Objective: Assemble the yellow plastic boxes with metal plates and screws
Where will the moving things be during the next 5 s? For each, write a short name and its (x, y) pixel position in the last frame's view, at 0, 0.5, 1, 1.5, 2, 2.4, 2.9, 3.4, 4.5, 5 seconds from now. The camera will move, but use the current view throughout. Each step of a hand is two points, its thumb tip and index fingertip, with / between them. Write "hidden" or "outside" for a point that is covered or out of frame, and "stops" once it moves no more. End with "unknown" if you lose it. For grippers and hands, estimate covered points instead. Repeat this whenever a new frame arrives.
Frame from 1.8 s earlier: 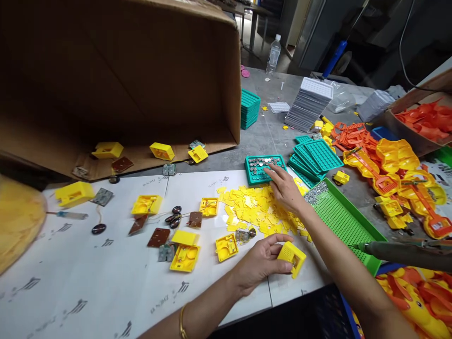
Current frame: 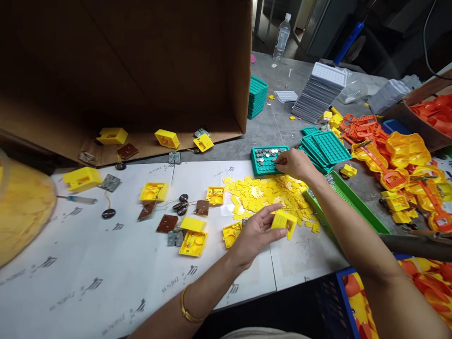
yellow plastic box: (284, 223) (263, 203) (267, 204) (270, 208) (267, 206) (262, 207) (261, 208) (263, 208) (263, 205) (268, 206)
left hand: (290, 231)/(284, 208) (272, 207)/(266, 195) (272, 208)/(267, 196) (277, 214)/(272, 201) (270, 210)/(263, 198) (262, 203)/(260, 196) (269, 204)/(268, 200) (274, 212)/(270, 200) (262, 202)/(265, 199) (269, 206)/(270, 198)
right hand: (280, 165)/(275, 165) (276, 206)/(273, 205) (279, 201)/(277, 202) (277, 208)/(280, 204) (284, 165)/(279, 166) (282, 170)/(281, 170) (273, 203)/(270, 203) (274, 212)/(271, 212) (277, 215)/(273, 208) (276, 212)/(272, 205)

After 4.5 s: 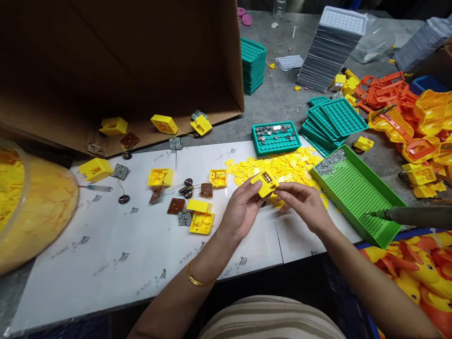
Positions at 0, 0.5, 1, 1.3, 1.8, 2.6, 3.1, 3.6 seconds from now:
yellow plastic box: (265, 184) (269, 184) (263, 184) (258, 183) (274, 193) (279, 201) (286, 208) (320, 216)
electric screwdriver: (422, 216) (422, 216) (422, 216) (422, 216) (422, 216) (422, 216) outside outside
flat yellow battery cover: hidden hidden hidden (276, 195) (302, 187) (282, 196) (290, 205) (325, 213)
left hand: (262, 181)/(266, 177) (270, 184)/(271, 176) (270, 187)/(263, 171) (264, 183)/(258, 167) (270, 189)/(275, 180) (276, 192)/(279, 189) (293, 199)/(292, 197) (330, 210)/(324, 210)
right hand: (279, 193)/(276, 187) (278, 190)/(274, 183) (292, 192)/(287, 188) (274, 202)/(271, 200) (306, 189)/(307, 184) unknown

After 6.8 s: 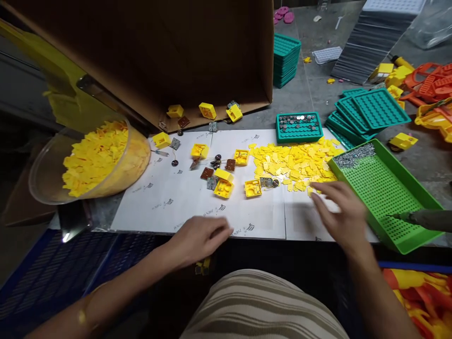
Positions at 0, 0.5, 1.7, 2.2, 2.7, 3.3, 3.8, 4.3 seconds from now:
yellow plastic box: (253, 188) (256, 190) (270, 203) (272, 200) (271, 202) (273, 210) (270, 215) (274, 203)
small gray square plate: (266, 183) (271, 187) (272, 187) (276, 184) (278, 190) (279, 194) (286, 194) (276, 209)
small round black speaker: (275, 183) (279, 192) (283, 197) (277, 203) hidden hidden hidden hidden
left hand: (229, 230)/(226, 234) (260, 196)/(259, 179) (268, 201)/(274, 193) (273, 202)/(278, 190) (280, 214)/(277, 197) (284, 215)/(281, 205) (284, 214)/(282, 215) (273, 203)/(280, 194)
right hand: (303, 192)/(299, 182) (282, 193)/(278, 192) (283, 199)/(282, 197) (279, 205)/(277, 205) (281, 213)/(276, 213) (282, 201)/(280, 195) (285, 199)/(285, 191) (280, 214)/(274, 212)

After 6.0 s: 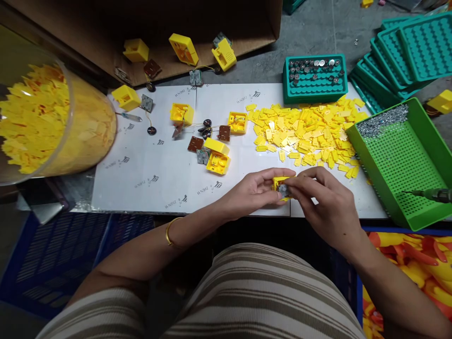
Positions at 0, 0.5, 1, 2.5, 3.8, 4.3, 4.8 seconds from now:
yellow plastic box: (282, 188) (278, 187) (309, 184) (326, 184) (330, 185) (315, 182) (316, 177)
electric screwdriver: (441, 196) (441, 196) outside outside outside outside outside
small gray square plate: (283, 189) (279, 187) (310, 184) (326, 184) (331, 186) (315, 182) hidden
left hand: (286, 198)/(296, 176) (285, 187)/(290, 173) (313, 185)/(312, 171) (334, 184)/(328, 176) (342, 189)/(340, 184) (319, 163)/(325, 168) (315, 178)/(320, 167)
right hand: (295, 189)/(284, 183) (298, 189)/(287, 179) outside outside (441, 188)/(421, 180) outside (410, 107)/(401, 98)

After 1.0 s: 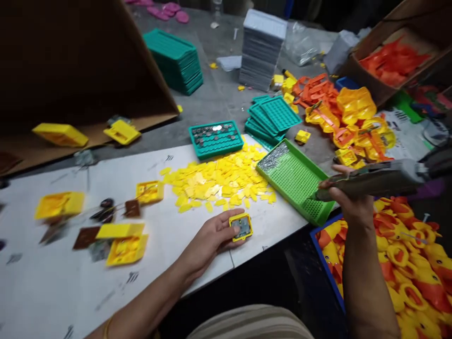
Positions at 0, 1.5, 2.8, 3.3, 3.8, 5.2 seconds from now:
yellow plastic box: (241, 227) (256, 220) (257, 221) (241, 225) (238, 222) (203, 201)
electric screwdriver: (378, 179) (352, 113) (336, 194) (361, 181) (358, 189) (358, 189)
small gray square plate: (242, 227) (256, 220) (257, 221) (241, 225) hidden hidden
left hand: (242, 228)/(242, 211) (259, 218)/(258, 209) (265, 221)/(264, 215) (237, 208)/(248, 207) (233, 227)/(243, 208) (204, 203)/(203, 190)
right hand: (327, 188)/(328, 173) (315, 120)/(316, 118) (272, 226)/(275, 215) (341, 180)/(349, 166) (269, 158)/(264, 151) (211, 160)/(212, 159)

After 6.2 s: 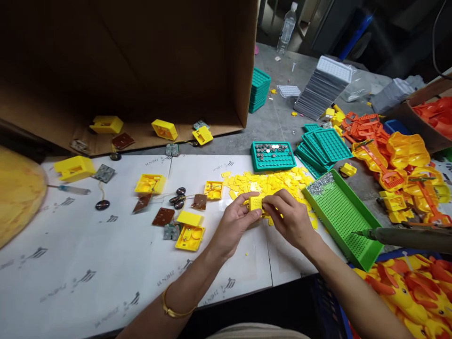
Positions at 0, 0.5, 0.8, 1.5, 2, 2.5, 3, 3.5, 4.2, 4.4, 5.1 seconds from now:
yellow plastic box: (256, 205) (256, 200) (252, 199) (248, 201) (256, 203) (253, 201) (258, 205) (245, 193) (265, 206) (276, 216) (273, 219)
flat yellow battery cover: hidden hidden hidden hidden hidden hidden hidden (267, 222) (285, 270) (290, 225) (275, 214)
left hand: (266, 208)/(259, 195) (259, 203)/(256, 190) (251, 198)/(252, 189) (254, 197)/(257, 191) (261, 205)/(263, 198) (250, 196)/(256, 193) (261, 203)/(259, 195) (246, 193)/(241, 188) (259, 203)/(263, 196) (272, 220)/(274, 206) (272, 215)/(273, 208)
right hand: (267, 204)/(264, 205) (276, 159)/(273, 161) (276, 156)/(274, 155) (260, 198)/(258, 199) (260, 212)/(264, 202) (262, 204)/(260, 194) (264, 212)/(263, 201) (261, 234)/(258, 229) (295, 276)/(285, 269) (292, 228)/(291, 226) (278, 217)/(277, 217)

